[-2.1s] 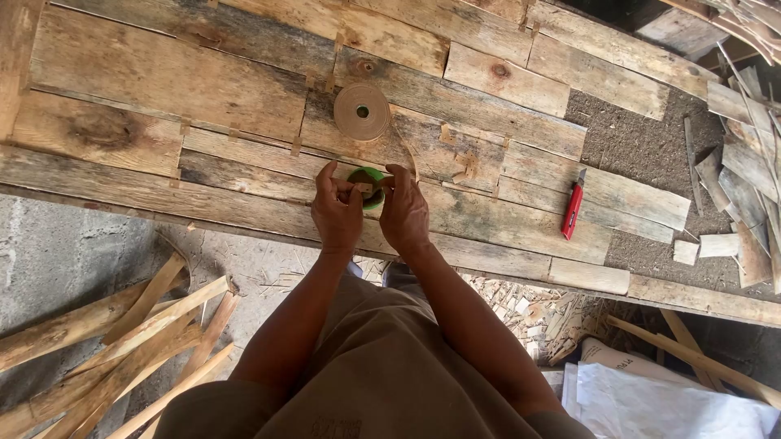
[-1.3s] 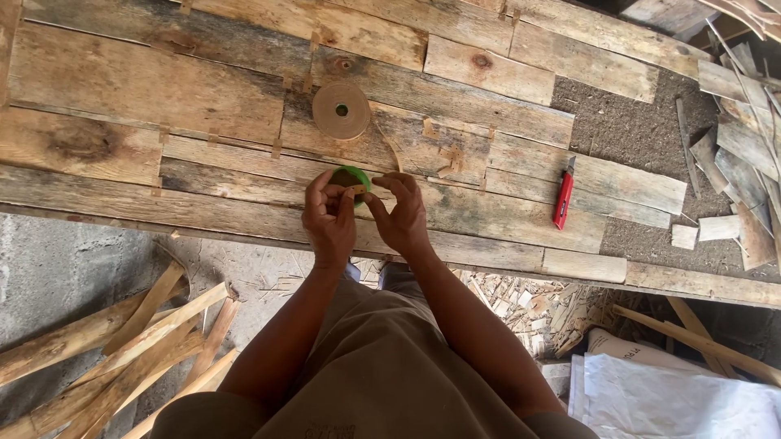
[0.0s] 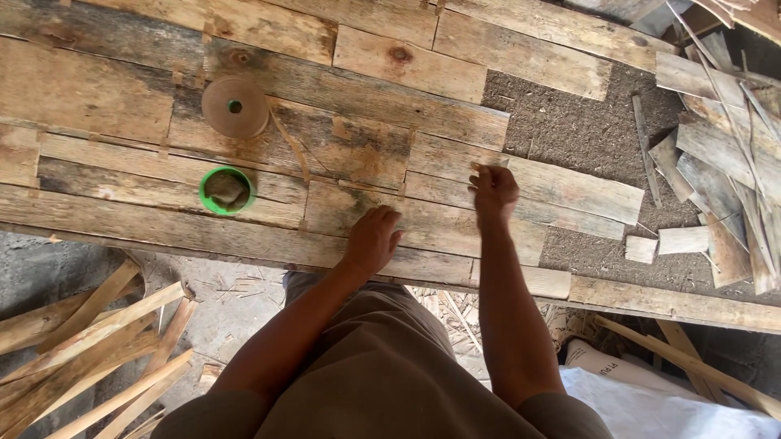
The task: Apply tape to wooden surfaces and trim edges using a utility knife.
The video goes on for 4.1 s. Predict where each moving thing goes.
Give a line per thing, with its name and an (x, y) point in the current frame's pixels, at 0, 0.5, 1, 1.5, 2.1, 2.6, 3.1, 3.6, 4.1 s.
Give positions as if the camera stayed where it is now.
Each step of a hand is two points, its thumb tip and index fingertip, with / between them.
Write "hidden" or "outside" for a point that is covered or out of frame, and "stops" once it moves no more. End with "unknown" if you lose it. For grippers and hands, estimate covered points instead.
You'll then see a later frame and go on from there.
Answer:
short piece of brown paper tape: (477, 167) (528, 185) (502, 187) (494, 182) (491, 181) (493, 186) (487, 184) (487, 184) hidden
red utility knife: hidden (536, 180) (536, 192) (533, 190) (533, 190) (533, 190) (543, 187) (544, 197) (544, 197)
left hand: (401, 233)/(397, 216) (459, 233)/(462, 195) (475, 227)/(481, 190) (481, 226)/(493, 192) (484, 227)/(491, 187) (484, 227)/(492, 188) (480, 225)/(483, 188) (475, 228)/(479, 191) (410, 252)/(412, 217)
right hand: (484, 170)/(483, 169) (537, 186)/(532, 188) (505, 184)/(507, 188) (502, 184)/(503, 188) (499, 183)/(505, 188) (503, 181)/(515, 188) (489, 178)/(523, 184) (494, 183)/(525, 186) (487, 197)/(500, 194)

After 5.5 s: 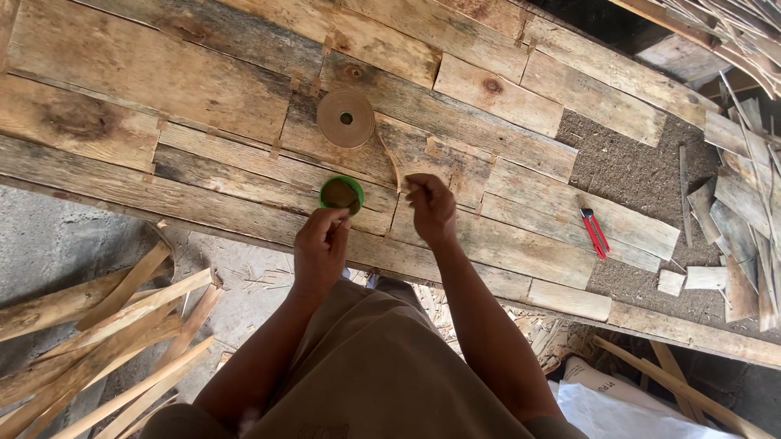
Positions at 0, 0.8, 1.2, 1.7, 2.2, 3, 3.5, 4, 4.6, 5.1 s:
short piece of brown paper tape: (405, 187) (344, 198) (342, 196) (338, 194) (346, 198) (341, 197) (332, 196) (353, 175) (453, 104) (451, 82)
left hand: (347, 223)/(345, 213) (334, 195)/(336, 196) (334, 195)/(333, 192) (336, 192)/(304, 175) (338, 186)/(308, 176) (333, 194)/(316, 170) (331, 190)/(316, 173) (342, 175)/(324, 160) (430, 137)/(418, 119) (447, 143)/(432, 106)
right hand: (415, 183)/(408, 181) (353, 200)/(354, 196) (349, 193)/(355, 198) (350, 196)/(356, 202) (357, 200)/(362, 205) (355, 198)/(362, 196) (361, 229)/(343, 187) (364, 188)/(372, 176) (462, 100)/(462, 102) (455, 78)/(455, 78)

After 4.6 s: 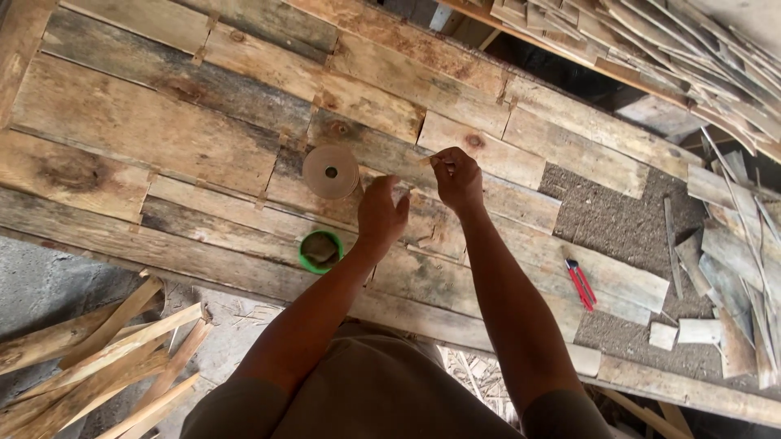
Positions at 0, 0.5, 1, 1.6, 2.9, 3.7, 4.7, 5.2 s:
short piece of brown paper tape: (427, 161) (428, 135) (413, 145) (413, 143) (407, 142) (408, 139) (411, 147) (410, 148)
left hand: (405, 192)/(393, 175) (426, 193)/(410, 158) (427, 192)/(408, 155) (425, 190)/(412, 158) (423, 188)/(408, 156) (424, 188)/(408, 155) (424, 194)/(407, 157) (399, 233)/(390, 210)
right hand: (436, 158)/(436, 159) (431, 133)/(432, 132) (418, 142)/(420, 143) (415, 141)/(418, 140) (406, 139)/(423, 136) (410, 136)/(424, 133) (409, 152)/(426, 136) (422, 155)/(430, 131)

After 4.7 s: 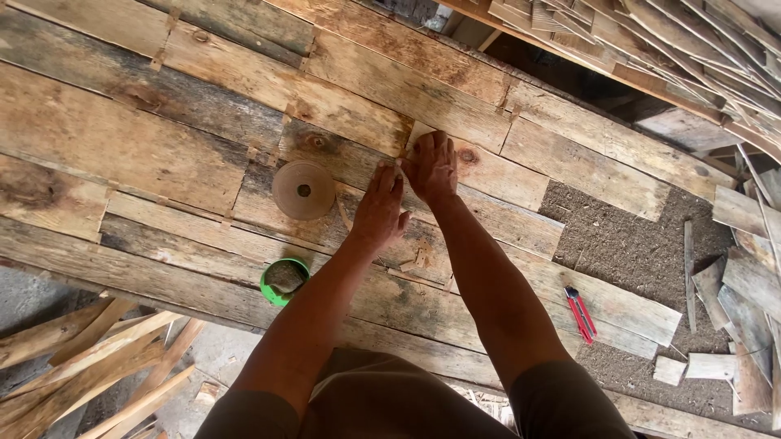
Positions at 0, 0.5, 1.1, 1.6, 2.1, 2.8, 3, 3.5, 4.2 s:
short piece of brown paper tape: hidden hidden hidden hidden (421, 236) (377, 236) (333, 266) (285, 296) (283, 292)
left hand: (412, 212)/(395, 171) (375, 266)/(367, 240) (272, 314)/(263, 294) (250, 316)/(240, 297) (229, 323)/(219, 306) (239, 317)/(230, 300) (261, 312)/(263, 297) (277, 295)/(281, 296) (271, 293)/(271, 293)
right hand: (398, 164)/(417, 148) (409, 172)/(420, 146) (439, 270)/(419, 247) (434, 252)/(434, 247) (411, 245)/(420, 232) (381, 236)/(376, 236) (348, 269)/(333, 269) (299, 303)/(294, 285) (298, 289)/(306, 275)

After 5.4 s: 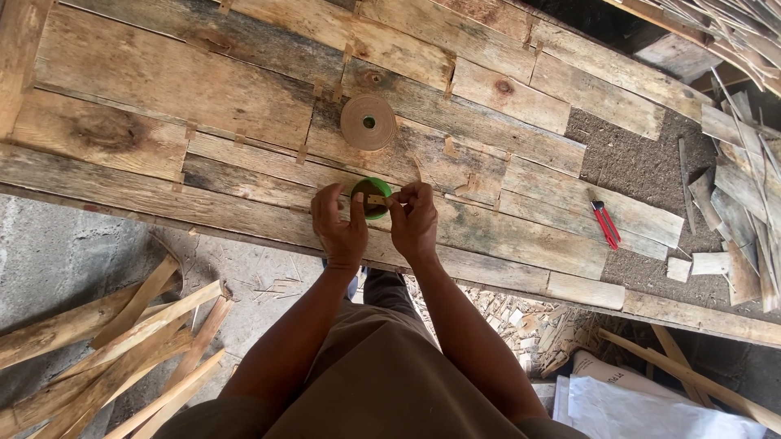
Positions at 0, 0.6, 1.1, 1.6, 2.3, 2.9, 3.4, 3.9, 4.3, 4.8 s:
short piece of brown paper tape: (377, 200) (373, 199) (377, 194) (402, 176) (481, 121) (554, 86) (543, 80) stops
left hand: (358, 193)/(342, 182) (363, 190)/(352, 174) (366, 188)/(357, 173) (388, 178)/(371, 160) (472, 124)/(459, 109) (516, 121)/(523, 104) (512, 105)/(524, 89) (511, 108)/(527, 92) (515, 117)/(527, 93) (517, 116)/(531, 89)
right hand: (390, 199)/(405, 194) (397, 199)/(402, 182) (388, 225)/(384, 185) (400, 183)/(406, 174) (484, 128)/(480, 128) (553, 85)/(551, 90) (538, 83)/(538, 87) stops

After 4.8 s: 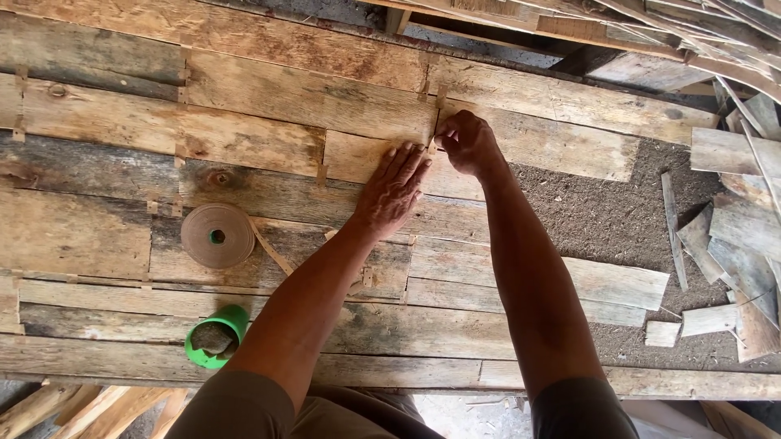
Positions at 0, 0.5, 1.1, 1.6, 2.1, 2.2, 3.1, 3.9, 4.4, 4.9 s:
left hand: (419, 187)/(431, 156) (420, 187)/(431, 157) (418, 186)/(431, 156) (418, 188)/(430, 155) (420, 190)/(430, 156) (422, 190)/(426, 154) (423, 190)/(424, 151) (424, 191)/(426, 152) (419, 199)/(428, 158) (299, 319)/(303, 292)
right hand: (437, 138)/(441, 142) (434, 140)/(435, 143) (436, 141)/(440, 136) (426, 133)/(448, 127) (428, 139)/(451, 131) (427, 143)/(452, 129) (467, 174)/(481, 146) (429, 177)/(444, 132) (421, 187)/(438, 137) (412, 179)/(445, 139)

